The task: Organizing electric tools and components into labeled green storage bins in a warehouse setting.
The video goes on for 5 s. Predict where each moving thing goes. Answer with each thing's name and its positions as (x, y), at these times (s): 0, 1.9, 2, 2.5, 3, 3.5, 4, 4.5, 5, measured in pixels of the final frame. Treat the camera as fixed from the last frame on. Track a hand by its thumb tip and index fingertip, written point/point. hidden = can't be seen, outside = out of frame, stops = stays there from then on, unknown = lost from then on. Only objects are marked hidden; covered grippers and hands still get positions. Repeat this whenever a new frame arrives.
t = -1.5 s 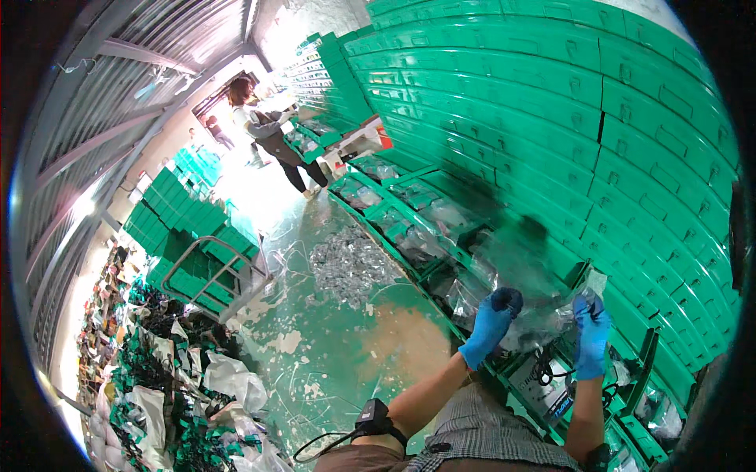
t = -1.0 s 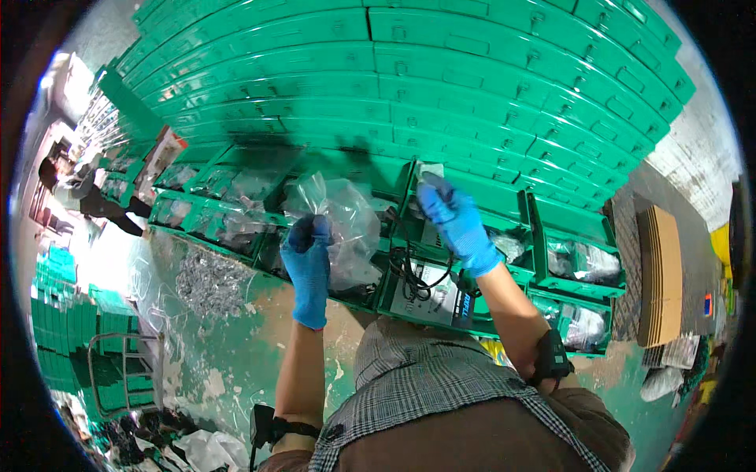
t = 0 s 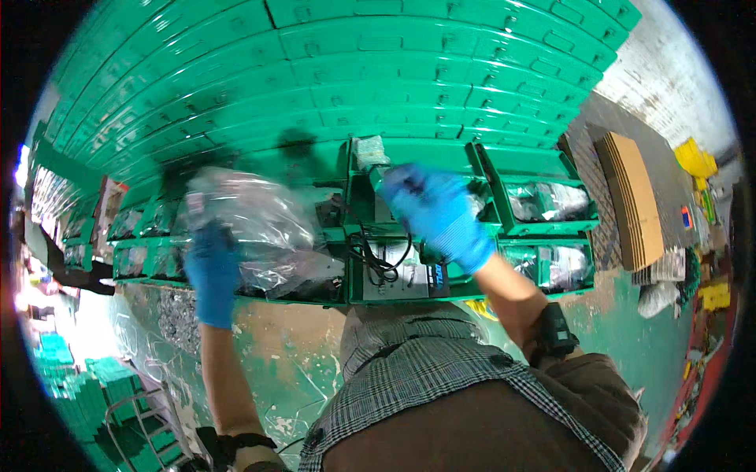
green corded power tool with wrapped head: (376, 186) (371, 170) (364, 161) (361, 120) (280, 142) (354, 203) (360, 190) (341, 202) (308, 247)
green corded power tool with wrapped head: (461, 208) (548, 191) (543, 197) (534, 205) stops
clear plastic bag: (250, 218) (294, 194) (292, 192) (268, 187) (206, 215) (270, 207) (189, 272) (206, 256) (224, 234)
left hand: (224, 241)/(221, 226) (337, 200)/(344, 194) (333, 199)/(340, 189) (335, 261)/(298, 226) (317, 245)/(281, 229) (369, 244)/(346, 217) (181, 334)/(145, 332) (182, 261)/(171, 248) (200, 254)/(176, 216)
right hand: (394, 198)/(397, 191) (547, 217)/(538, 211) (551, 219)/(543, 214) (447, 83)/(431, 59) (359, 247)/(335, 232) (361, 203)/(335, 221) (396, 195)/(390, 209) (420, 262)/(411, 264) (395, 304)/(363, 256)

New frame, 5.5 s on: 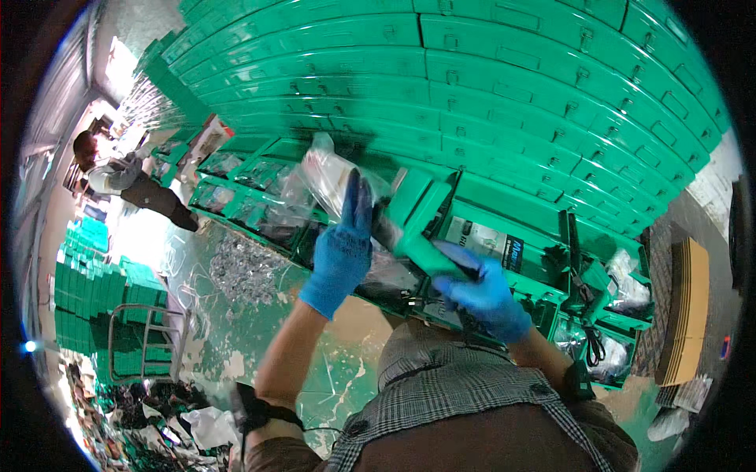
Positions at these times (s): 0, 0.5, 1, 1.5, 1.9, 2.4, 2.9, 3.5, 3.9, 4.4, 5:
green corded power tool with wrapped head: (402, 215) (401, 204) (416, 208) (457, 205) (428, 202) (447, 238) (508, 260) (503, 248) stops
clear plastic bag: (310, 186) (310, 165) (375, 161) (447, 199) (447, 214) (442, 252) (494, 265) (504, 246) stops
clear plastic bag: hidden hidden hidden hidden hidden hidden hidden (382, 208) (382, 208) (382, 228) (394, 223)
left hand: (356, 236)/(362, 190) (377, 235)/(374, 186) (386, 199)/(405, 151) (454, 283)/(493, 254) (425, 231)/(438, 224) (408, 261)/(418, 257) (479, 255)/(481, 251) (458, 231)/(477, 208) (432, 244)/(429, 233) (357, 213)/(359, 207) (374, 210)/(376, 208)
right hand: (440, 290)/(435, 250) (429, 285)/(433, 242) (434, 288)/(437, 244) (471, 260)/(472, 238) (477, 276)/(460, 257) (476, 360)/(462, 350) (517, 328)/(512, 306) (499, 275)/(503, 255) (504, 267)/(509, 265) (456, 261)/(489, 232) (418, 254)/(462, 231)

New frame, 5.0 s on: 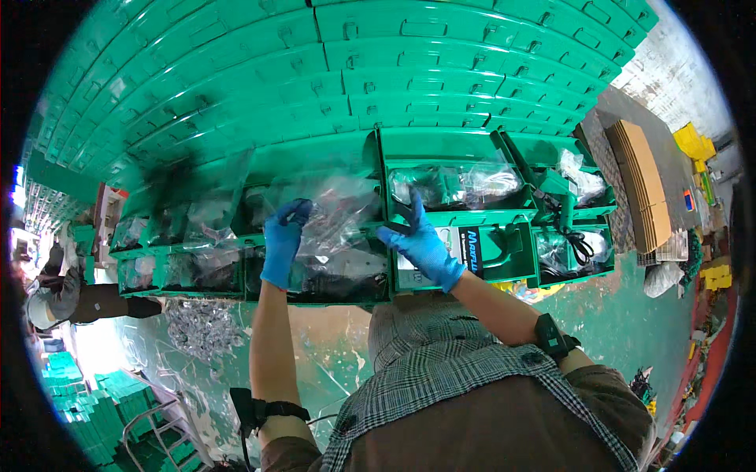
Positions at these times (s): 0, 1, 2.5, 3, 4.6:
green corded power tool with wrapped head: (560, 189) (560, 189) (587, 203) (577, 172) (477, 250)
clear plastic bag: (334, 212) (368, 170) (531, 141) (547, 111) (489, 242)
left hand: (307, 208)/(307, 205) (359, 195)/(352, 190) (503, 146)/(515, 98) (527, 151)/(544, 99) (452, 284)/(454, 262)
right hand: (381, 235)/(411, 190) (401, 192)/(407, 177) (615, 258)/(590, 238) (605, 230)/(580, 214) (526, 306)/(511, 288)

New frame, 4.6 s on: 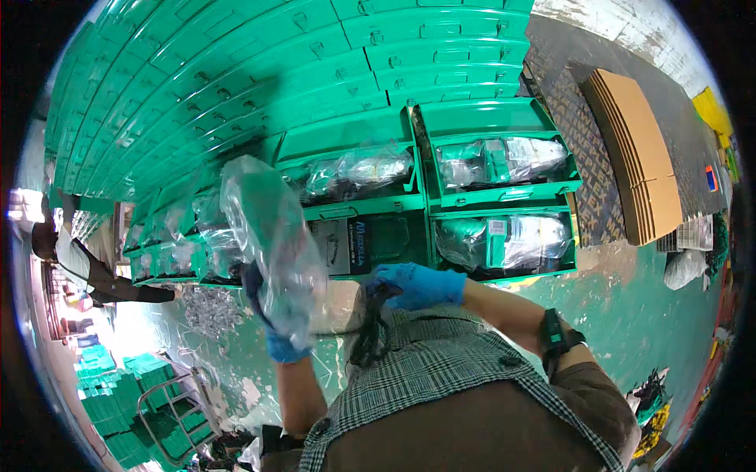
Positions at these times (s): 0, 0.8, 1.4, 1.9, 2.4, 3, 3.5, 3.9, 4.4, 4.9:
green corded power tool with wrapped head: (272, 248) (342, 250) (352, 231) (360, 230) (351, 233) (333, 242) (333, 242) (333, 242) hidden hidden
clear plastic bag: (272, 242) (340, 255) (356, 230) (365, 228) (358, 229) (337, 243) (337, 243) (337, 243) hidden hidden
clear plastic bag: hidden (239, 243) (239, 243) (239, 243) (239, 243) (239, 243) (186, 256) (196, 334) (155, 303) (143, 313)
left hand: (263, 276)/(277, 257) (323, 270)/(343, 248) (316, 237)/(323, 227) (321, 259)/(325, 246) (318, 262)/(322, 246) (334, 264)/(329, 251) (227, 330)/(229, 322) (184, 366)/(185, 359) (154, 318)/(155, 309) (140, 325)/(142, 322)
right hand: (390, 307)/(366, 285) (370, 315)/(373, 302) (356, 274)/(362, 264) (353, 262)/(349, 245) (343, 259)/(341, 240) (305, 229)/(303, 216) (194, 293)/(195, 288) (172, 237)/(176, 220) (135, 298)/(139, 298) (131, 309)/(131, 309)

